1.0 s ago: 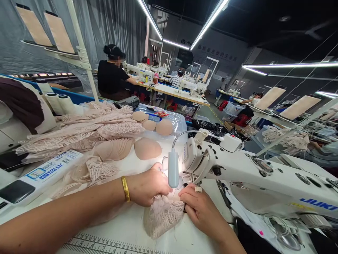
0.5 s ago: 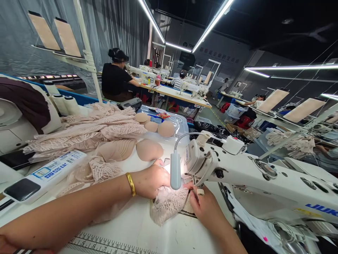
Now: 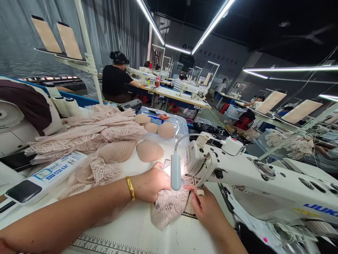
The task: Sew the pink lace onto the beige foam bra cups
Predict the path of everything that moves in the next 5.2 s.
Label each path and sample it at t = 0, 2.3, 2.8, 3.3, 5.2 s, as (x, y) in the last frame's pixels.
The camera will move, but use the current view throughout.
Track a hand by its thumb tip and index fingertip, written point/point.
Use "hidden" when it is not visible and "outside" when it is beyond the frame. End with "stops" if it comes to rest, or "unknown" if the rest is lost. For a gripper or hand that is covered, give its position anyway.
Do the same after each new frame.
beige foam bra cup with pink lace: (171, 203) (175, 197) (175, 196) (175, 195) (169, 179)
right hand: (196, 194)/(187, 190) (189, 192)/(184, 190) (193, 191)/(191, 188) (193, 190)/(191, 190) (183, 197)/(176, 193)

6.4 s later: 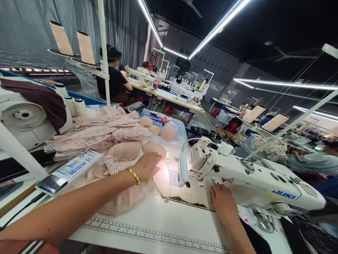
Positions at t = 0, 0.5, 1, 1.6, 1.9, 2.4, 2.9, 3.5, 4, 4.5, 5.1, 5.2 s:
beige foam bra cup with pink lace: (161, 181) (154, 189) (166, 207) (164, 213) (163, 207) (161, 208) (160, 208) (160, 210) (163, 205) (163, 204) stops
small dark thread snips: (214, 182) (210, 181) (201, 188) (182, 202) (178, 198) (173, 196) (172, 196) (172, 195) (178, 198) (179, 199) (175, 194) (174, 194)
left hand: (157, 166)/(160, 163) (156, 172)/(151, 173) (170, 213)/(164, 213) (167, 198)/(163, 199) (167, 189)/(164, 193) (166, 190)/(164, 192) (168, 192)/(165, 196) (166, 194)/(166, 197) (167, 187)/(165, 192) stops
right hand: (214, 187)/(212, 184) (213, 183)/(210, 186) (171, 199)/(168, 200) (176, 197)/(173, 205) (179, 193)/(177, 198) (173, 198)/(170, 193) (173, 196)/(170, 194) (172, 198)/(170, 194) (171, 193)/(169, 202) (172, 194)/(170, 194) (174, 194)/(172, 190) (174, 194)/(172, 190)

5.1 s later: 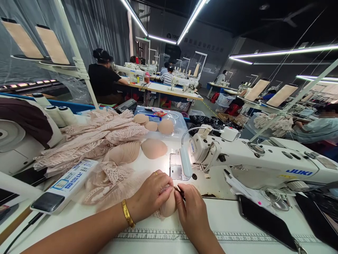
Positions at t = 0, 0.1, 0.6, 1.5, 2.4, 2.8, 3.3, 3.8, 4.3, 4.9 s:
right hand: (179, 192)/(177, 188) (179, 192)/(177, 188) (179, 192)/(177, 189) (179, 191)/(176, 189) (178, 190)/(178, 193) (180, 192)/(177, 188) (181, 192)/(178, 188) (179, 192)/(176, 190) (178, 189)/(180, 199) (182, 191)/(180, 186)

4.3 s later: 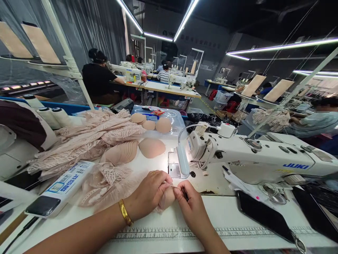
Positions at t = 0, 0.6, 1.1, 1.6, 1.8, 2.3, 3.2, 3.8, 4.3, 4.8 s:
beige foam bra cup with pink lace: (167, 197) (166, 197) (166, 198) (165, 201) (168, 197) (163, 205) (165, 216) (188, 244) (182, 247) (169, 252)
small dark thread snips: (184, 193) (180, 189) (178, 188) (181, 195) (185, 191) (198, 190) (212, 191) stops
left hand: (167, 181)/(169, 186) (169, 183)/(171, 189) (169, 185)/(171, 191) (169, 183)/(170, 189) (165, 180)/(168, 181) (168, 183)/(169, 184) (171, 191)/(169, 193) (166, 169)/(160, 175) (186, 253)/(182, 228) (174, 238)/(174, 231)
right hand: (176, 188)/(179, 197) (180, 190)/(178, 184) (178, 189)/(176, 184) (175, 192)/(176, 195) (178, 188)/(182, 199) (194, 192)/(193, 185) (181, 190)/(179, 202) (202, 219)/(189, 213) (199, 228)/(193, 242) (185, 252)/(183, 229)

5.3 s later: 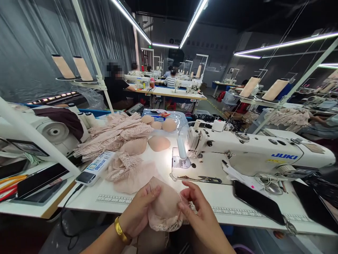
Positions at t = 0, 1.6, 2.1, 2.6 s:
beige foam bra cup with pink lace: (164, 205) (167, 208) (167, 207) (171, 210)
right hand: (183, 202)/(184, 185) (185, 199)/(186, 208) (186, 203)/(184, 209) (189, 202)/(186, 208)

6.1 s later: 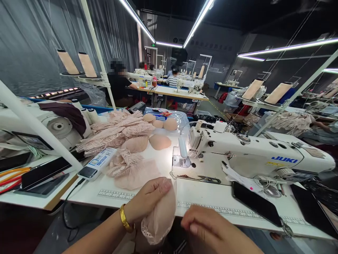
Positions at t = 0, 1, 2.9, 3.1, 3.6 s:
beige foam bra cup with pink lace: (160, 215) (153, 215) (151, 149) stops
left hand: (172, 183)/(166, 197) (167, 189)/(156, 195) unknown
right hand: (188, 221)/(183, 226) (203, 185)/(206, 196) (189, 177)/(178, 172) (186, 175)/(179, 173) (186, 174)/(180, 174)

